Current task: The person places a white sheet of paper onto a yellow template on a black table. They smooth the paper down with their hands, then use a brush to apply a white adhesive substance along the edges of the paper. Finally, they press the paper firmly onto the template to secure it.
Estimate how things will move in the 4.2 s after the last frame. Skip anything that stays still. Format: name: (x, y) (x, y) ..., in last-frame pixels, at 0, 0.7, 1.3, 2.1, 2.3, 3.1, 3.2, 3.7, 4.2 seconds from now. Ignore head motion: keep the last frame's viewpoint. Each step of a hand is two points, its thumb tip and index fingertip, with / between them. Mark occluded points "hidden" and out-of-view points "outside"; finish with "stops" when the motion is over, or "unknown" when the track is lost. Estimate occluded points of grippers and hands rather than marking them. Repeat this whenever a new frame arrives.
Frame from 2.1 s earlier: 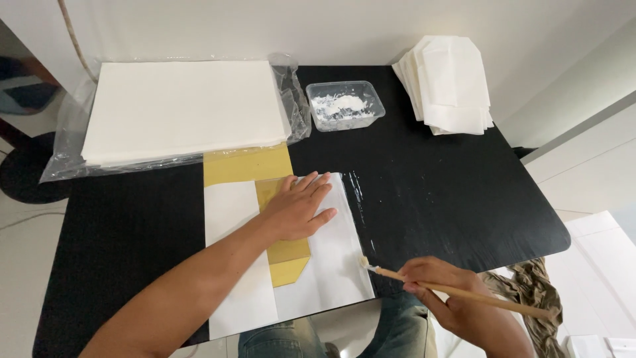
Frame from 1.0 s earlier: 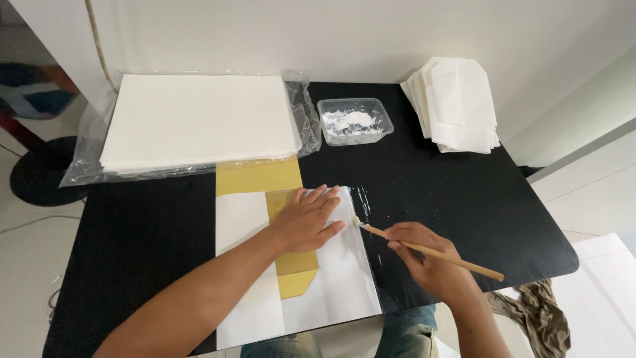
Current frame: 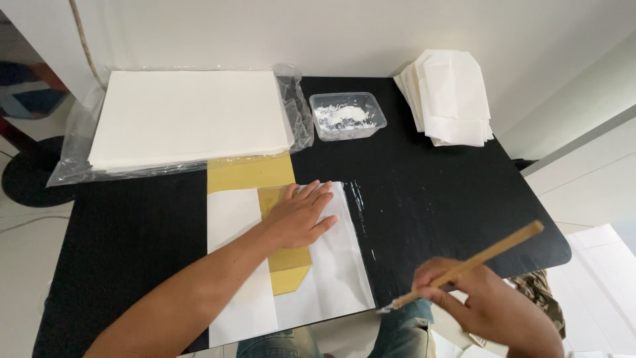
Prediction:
wooden-handled glue brush: (461, 268) (397, 166) (389, 140) (405, 188) (408, 208) (450, 301) (455, 304) (491, 155) (392, 133)
left hand: (335, 218)/(332, 196) (337, 232)/(331, 198) (335, 234)/(330, 196) (334, 234)/(331, 195) (338, 232)/(333, 192) (339, 232)/(334, 189) (339, 232)/(334, 190) (331, 206)/(324, 176) (314, 189)/(322, 177)
right hand: (421, 293)/(416, 294) (377, 194)/(372, 190) (365, 163)/(367, 161) (375, 196)/(372, 195) (378, 216)/(375, 213) (405, 309)/(401, 309) (409, 313)/(405, 310) (433, 146)/(440, 143) (368, 131)/(375, 127)

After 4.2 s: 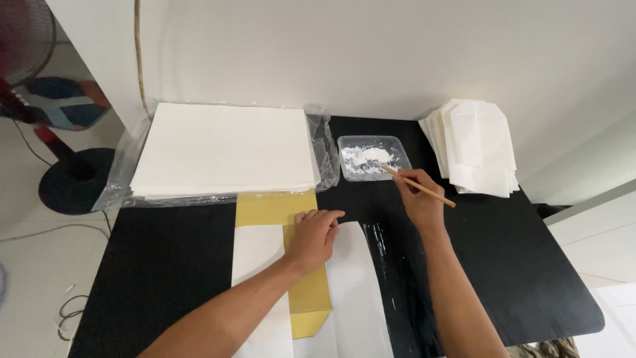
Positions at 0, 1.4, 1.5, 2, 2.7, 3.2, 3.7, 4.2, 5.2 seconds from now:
folded white paper sheet: (308, 296) (315, 294) (313, 294) (310, 299) (280, 301) (282, 302) (285, 301) (287, 303) (280, 302)
left hand: (335, 230)/(344, 218) (338, 214)/(343, 193) (314, 232)/(320, 208) (270, 315)/(263, 245) (270, 322)/(263, 240) (268, 326)/(265, 237) (273, 311)/(267, 235) (273, 322)/(267, 237) (275, 326)/(265, 232)
right hand: (392, 178)/(398, 174) (414, 295)/(367, 282) (414, 294)/(370, 283) (418, 306)/(375, 287) (359, 285)/(316, 266) (301, 249)/(308, 223) (301, 233)/(301, 227) (348, 227)/(341, 227) (364, 269)/(324, 246)

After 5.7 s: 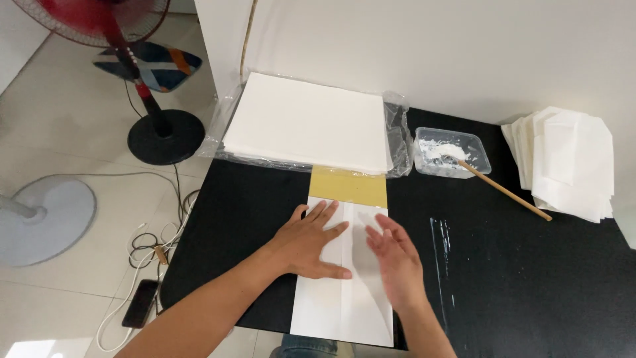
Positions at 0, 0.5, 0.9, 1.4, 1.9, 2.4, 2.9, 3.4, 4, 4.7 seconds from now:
left hand: (351, 273)/(348, 222) (348, 249)/(345, 224) (347, 251)/(345, 225) (340, 280)/(341, 244) outside/(348, 321) outside/(328, 333) (330, 339)/(321, 286) (331, 351)/(320, 287) (317, 326)/(316, 279) (349, 335)/(325, 282)
right hand: (386, 233)/(379, 220) (340, 297)/(338, 271) (324, 356)/(333, 319) (350, 289)/(343, 259) (351, 243)/(345, 219) outside/(337, 322) (348, 346)/(360, 304) (344, 344)/(341, 333) (339, 340)/(350, 312) (371, 322)/(365, 285)

